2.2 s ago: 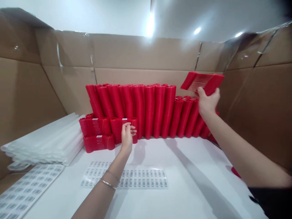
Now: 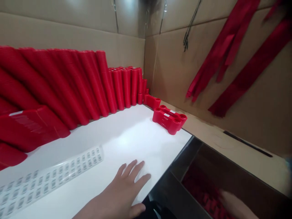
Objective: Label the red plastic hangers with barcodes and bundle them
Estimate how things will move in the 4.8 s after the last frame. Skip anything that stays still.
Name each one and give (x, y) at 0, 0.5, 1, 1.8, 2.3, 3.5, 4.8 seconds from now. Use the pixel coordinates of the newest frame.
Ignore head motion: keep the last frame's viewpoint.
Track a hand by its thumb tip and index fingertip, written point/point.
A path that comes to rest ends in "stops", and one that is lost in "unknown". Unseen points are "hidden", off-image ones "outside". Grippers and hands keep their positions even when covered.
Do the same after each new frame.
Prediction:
stack of red plastic hangers: (152, 102) (152, 101) (134, 112) (115, 123) (113, 123) (70, 120) (68, 153)
left hand: (141, 208)/(152, 177) (145, 208)/(153, 175) (116, 127)/(121, 124) (95, 109)/(95, 110) unknown

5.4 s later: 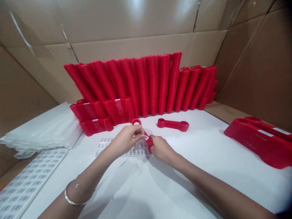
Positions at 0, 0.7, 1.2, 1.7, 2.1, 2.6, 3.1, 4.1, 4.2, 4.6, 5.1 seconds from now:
stack of red plastic hangers: (144, 135) (146, 138) (144, 137) (146, 128) (147, 132) (139, 144) (146, 142) (149, 136) (149, 136) (148, 136) (147, 139)
white barcode label: (146, 137) (146, 138) (146, 139) (147, 136) (144, 144) (141, 158) (154, 150) (148, 144) (148, 144) (146, 145) (145, 148)
left hand: (146, 136)/(143, 140) (147, 136)/(144, 136) (136, 121)/(139, 118) (133, 121)/(135, 121) (131, 140)/(143, 127) (139, 138)/(142, 121) (122, 128)/(126, 128) (146, 132)/(144, 136) (150, 135)/(149, 139) (149, 135)/(148, 139) (145, 131)/(141, 126)
right hand: (154, 148)/(150, 147) (154, 149)/(149, 147) (153, 150)/(149, 149) (155, 145)/(150, 142) (153, 148)/(148, 145) (149, 161)/(146, 161) (165, 151)/(158, 154) (162, 146)/(157, 145) (162, 146)/(156, 144) (161, 147)/(154, 144) (159, 149)/(152, 147)

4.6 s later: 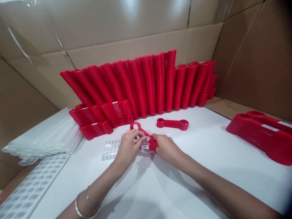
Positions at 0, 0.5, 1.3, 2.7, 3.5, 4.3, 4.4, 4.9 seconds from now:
stack of red plastic hangers: (146, 137) (144, 141) (143, 138) (144, 139) (142, 143) (144, 142) (143, 144) (142, 145)
white barcode label: (147, 139) (145, 139) (144, 148) (143, 150) (141, 152) hidden hidden hidden
left hand: (146, 136)/(145, 141) (142, 133)/(138, 128) (126, 133)/(130, 135) (144, 138)/(146, 142) (139, 132)/(134, 127) (122, 134)/(126, 130) (122, 137)/(125, 135) (128, 136)/(126, 139)
right hand: (160, 148)/(153, 145) (158, 150)/(151, 149) (159, 149)/(149, 143) (158, 150)/(151, 146) (157, 152)/(148, 149) (159, 147)/(149, 141) (159, 148)/(148, 142) (159, 149)/(149, 144)

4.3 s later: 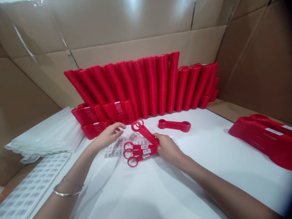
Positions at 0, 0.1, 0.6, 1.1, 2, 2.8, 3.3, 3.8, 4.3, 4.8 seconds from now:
stack of red plastic hangers: (146, 142) (145, 145) (144, 145) (147, 146) (144, 145) (144, 144) (143, 147) (144, 148) (144, 150) (145, 150)
left hand: (124, 134)/(128, 131) (124, 137)/(127, 135) (130, 137)/(128, 139) (146, 137)/(145, 141) (136, 130)/(133, 126) (121, 136)/(124, 134) (123, 141)/(125, 142) (140, 138)/(139, 141) (143, 137)/(142, 140) (142, 138)/(140, 139)

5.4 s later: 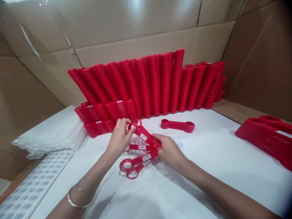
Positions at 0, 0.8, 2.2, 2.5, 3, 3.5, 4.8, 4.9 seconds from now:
stack of red plastic hangers: (144, 147) (147, 136) (141, 159) (139, 161) (142, 145) (140, 150) (144, 153) (145, 154)
left hand: (134, 127)/(132, 125) (131, 130)/(131, 128) (131, 129)/(134, 121) (131, 134)/(129, 132) (149, 160)/(157, 154) (157, 179)/(153, 177) (120, 127)/(123, 126) (119, 137)/(122, 137)
right hand: (160, 148)/(146, 140) (163, 138)/(153, 128) (149, 158)/(137, 156) (148, 158)/(136, 150) (155, 143)/(145, 135) (155, 145)/(145, 137) (158, 151)/(148, 153) (159, 151)/(149, 152)

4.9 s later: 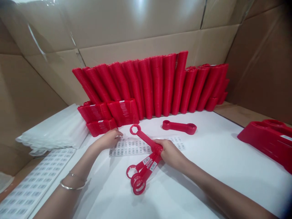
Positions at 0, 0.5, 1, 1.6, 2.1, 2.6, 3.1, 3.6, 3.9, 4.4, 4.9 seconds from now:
stack of red plastic hangers: (147, 154) (146, 155) (148, 157) (148, 158) (146, 155) (150, 145) (146, 154) (146, 153) (146, 156) (148, 159) (147, 161)
left hand: (121, 136)/(124, 136) (130, 135)/(129, 138) (148, 138)/(147, 142) (148, 139)/(145, 141) (140, 131)/(134, 128) (131, 137)/(140, 126) (119, 139)/(121, 139) (120, 140)/(117, 141) (144, 139)/(142, 143) (148, 139)/(146, 143) (147, 139)/(142, 136)
right hand: (161, 152)/(151, 153) (160, 153)/(153, 155) (160, 152)/(152, 154) (160, 154)/(154, 154) (159, 153)/(152, 154) (163, 147)/(151, 141) (162, 155)/(148, 150) (162, 155)/(152, 155) (161, 156)/(151, 154) (160, 156)/(152, 155) (160, 157)/(153, 157)

